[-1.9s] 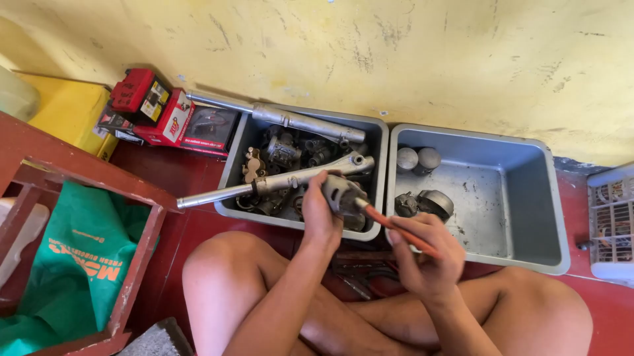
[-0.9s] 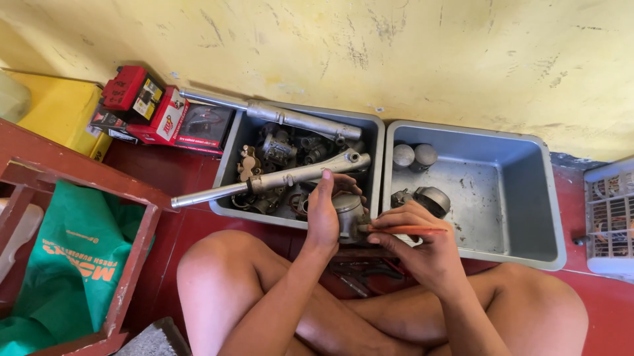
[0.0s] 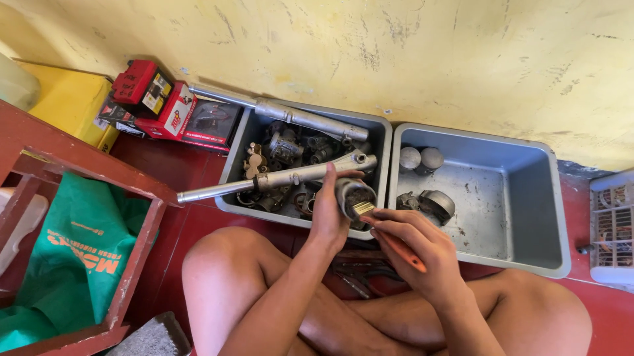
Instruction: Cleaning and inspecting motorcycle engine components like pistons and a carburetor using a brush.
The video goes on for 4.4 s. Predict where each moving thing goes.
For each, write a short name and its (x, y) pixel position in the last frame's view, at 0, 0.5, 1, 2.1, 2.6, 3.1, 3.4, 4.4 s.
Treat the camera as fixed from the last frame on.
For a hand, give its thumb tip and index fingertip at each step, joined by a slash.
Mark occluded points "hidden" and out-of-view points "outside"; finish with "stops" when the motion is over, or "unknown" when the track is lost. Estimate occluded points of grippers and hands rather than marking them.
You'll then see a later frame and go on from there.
orange-handled paintbrush: (388, 236) (393, 239) (458, 222) (407, 227) (393, 233) (391, 233) (402, 236) (407, 223)
grey metal piston: (355, 198) (356, 204) (346, 202) (339, 204) (351, 201) (360, 209) (333, 189) (373, 235)
left hand: (330, 164)/(361, 176) (341, 168)/(360, 180) (311, 161)/(341, 174) (291, 167)/(329, 176) (320, 171)/(344, 178) (337, 182)/(359, 191) (309, 167)/(326, 168) (353, 183)/(388, 191)
right hand: (375, 233)/(372, 227) (378, 235)/(378, 233) (438, 220)/(453, 216) (384, 231)/(387, 227) (369, 227)/(383, 224) (366, 220)/(377, 222) (383, 226)/(394, 225) (390, 220)/(390, 214)

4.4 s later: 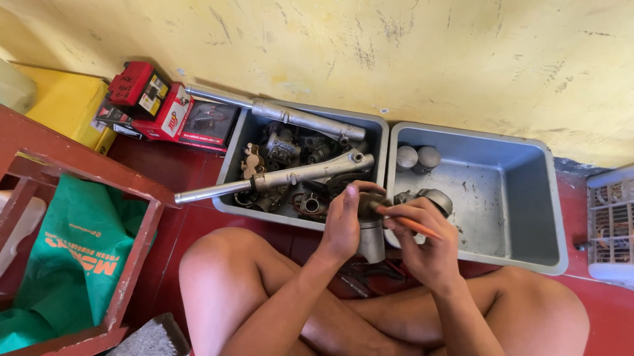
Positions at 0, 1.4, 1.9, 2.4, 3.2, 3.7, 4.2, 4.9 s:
orange-handled paintbrush: (403, 221) (405, 245) (388, 241) (408, 233) (432, 221) (402, 230) (418, 215) (435, 227)
grey metal piston: (369, 233) (356, 220) (353, 219) (351, 208) (365, 213) (358, 208) (358, 194) (356, 191)
left hand: (349, 182)/(384, 190) (301, 182)/(342, 165) (297, 179)/(340, 173) (309, 167)/(346, 179) (334, 185)/(369, 189) (328, 175)/(366, 187) (341, 170)/(361, 179) (337, 172)/(353, 185)
right hand: (386, 218)/(385, 211) (389, 246)/(386, 236) (374, 246)/(369, 229) (389, 231)/(390, 218) (412, 222)/(411, 219) (384, 232)/(383, 220) (408, 220)/(406, 206) (434, 223)/(422, 223)

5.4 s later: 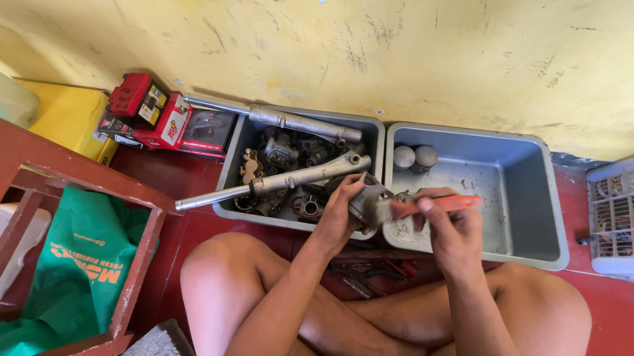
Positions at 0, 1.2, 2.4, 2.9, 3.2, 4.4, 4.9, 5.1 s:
orange-handled paintbrush: (426, 207) (413, 211) (436, 201) (379, 192) (357, 193) (415, 209) (410, 212) (409, 218)
grey metal piston: (369, 202) (366, 203) (370, 207) (354, 190) (421, 230) (364, 204) stops
left hand: (361, 182)/(371, 182) (361, 178)/(362, 166) (361, 182)/(381, 181) (378, 192)/(345, 167) (447, 263)/(421, 205) (354, 177)/(369, 177) (342, 172)/(364, 171) (342, 174)/(361, 175)
right hand: (422, 204)/(418, 205) (412, 205)/(409, 206) (441, 196)/(434, 199) (373, 201)/(371, 180) (363, 215)/(364, 194) (406, 201)/(407, 203) (390, 221)/(387, 213) (398, 223)/(389, 217)

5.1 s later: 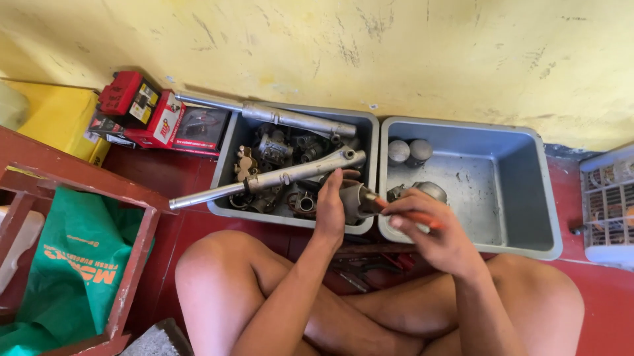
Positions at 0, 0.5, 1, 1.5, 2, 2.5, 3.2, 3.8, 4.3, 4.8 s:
orange-handled paintbrush: (401, 212) (411, 220) (433, 185) (449, 160) (445, 164) (454, 166) (467, 176) (370, 218) (379, 197) (358, 214)
grey metal piston: (357, 203) (374, 207) (459, 151) (444, 150) stops
silver carburetor body: (273, 148) (273, 148) (273, 148) (273, 148) (273, 148) (273, 148) (273, 148) (280, 150) (278, 128) (279, 147)
left hand: (335, 170)/(354, 170) (356, 176)/(386, 183) (429, 200)/(416, 191) (438, 181)/(408, 156) (424, 169)/(402, 156) (430, 181)/(405, 153) (333, 163)/(328, 147) (266, 149)/(262, 148) (265, 123)/(261, 125) (242, 135)/(278, 144)
right hand: (390, 217)/(382, 211) (381, 248)/(373, 199) (446, 160)/(467, 143) (434, 160)/(457, 150) (434, 164)/(463, 153) (444, 167)/(463, 155) (491, 156)/(459, 168) (357, 217)/(355, 210) (368, 194)/(371, 187) (347, 231)/(349, 203)

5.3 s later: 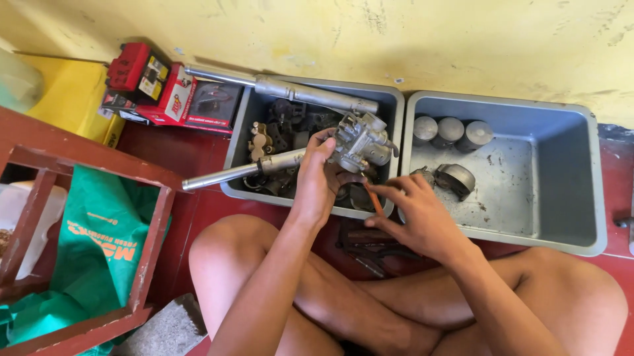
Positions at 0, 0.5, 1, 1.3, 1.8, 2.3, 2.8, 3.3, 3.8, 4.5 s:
orange-handled paintbrush: (373, 198) (376, 162) (413, 165) (450, 142) (397, 164) (360, 179) stops
silver carburetor body: (362, 143) (350, 146) (360, 151) (366, 153) (313, 128) (322, 143) (351, 146) (378, 162) (377, 156) (382, 167)
grey carburetor float bowl: (421, 177) (421, 177) (421, 177) (421, 177) (421, 178) (420, 179) (443, 151) (410, 176) (414, 172) (420, 181)
left hand: (331, 145)/(341, 135) (373, 164)/(336, 117) (368, 164)/(353, 127) (376, 164)/(360, 121) (334, 136)/(286, 104) (303, 129)/(313, 127) (362, 147)/(334, 134) (397, 177)/(355, 143) (394, 171)/(355, 140) (401, 186)/(361, 145)
right hand: (368, 222)/(370, 187) (407, 185)/(393, 175) (436, 213)/(425, 185) (463, 174)/(466, 153) (412, 189)/(406, 172) (421, 191)/(418, 157) (445, 153)/(460, 127) (396, 196)/(416, 155) (404, 187)/(426, 155) (423, 174)/(421, 162)

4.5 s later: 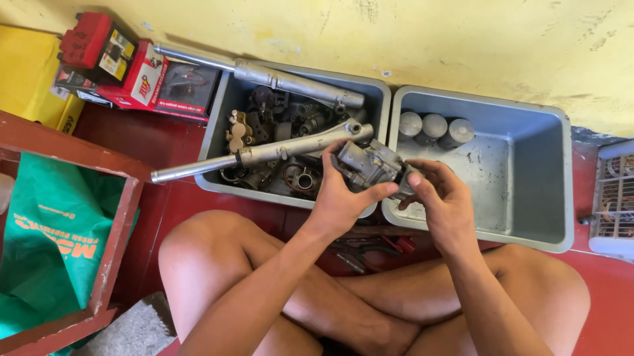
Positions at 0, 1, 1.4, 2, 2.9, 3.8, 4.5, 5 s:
silver carburetor body: (369, 166) (365, 164) (364, 165) (362, 163) (353, 157) (349, 160) (354, 166) (338, 153)
grey carburetor float bowl: (409, 182) (410, 177) (410, 174) (408, 174) (409, 177) (401, 169) (392, 174) (374, 164)
left hand: (390, 187)/(349, 143) (391, 180)/(341, 141) (391, 182)/(343, 145) (386, 181)/(341, 140) (378, 170)/(339, 138) (378, 167)/(333, 146) (384, 176)/(332, 149) (370, 164)/(318, 141)
right hand: (411, 175)/(409, 162) (401, 191)/(408, 158) (397, 194)/(411, 160) (391, 195)/(416, 157) (416, 195)/(422, 153) (396, 189)/(410, 170) (386, 191)/(407, 172) (389, 192)/(414, 163)

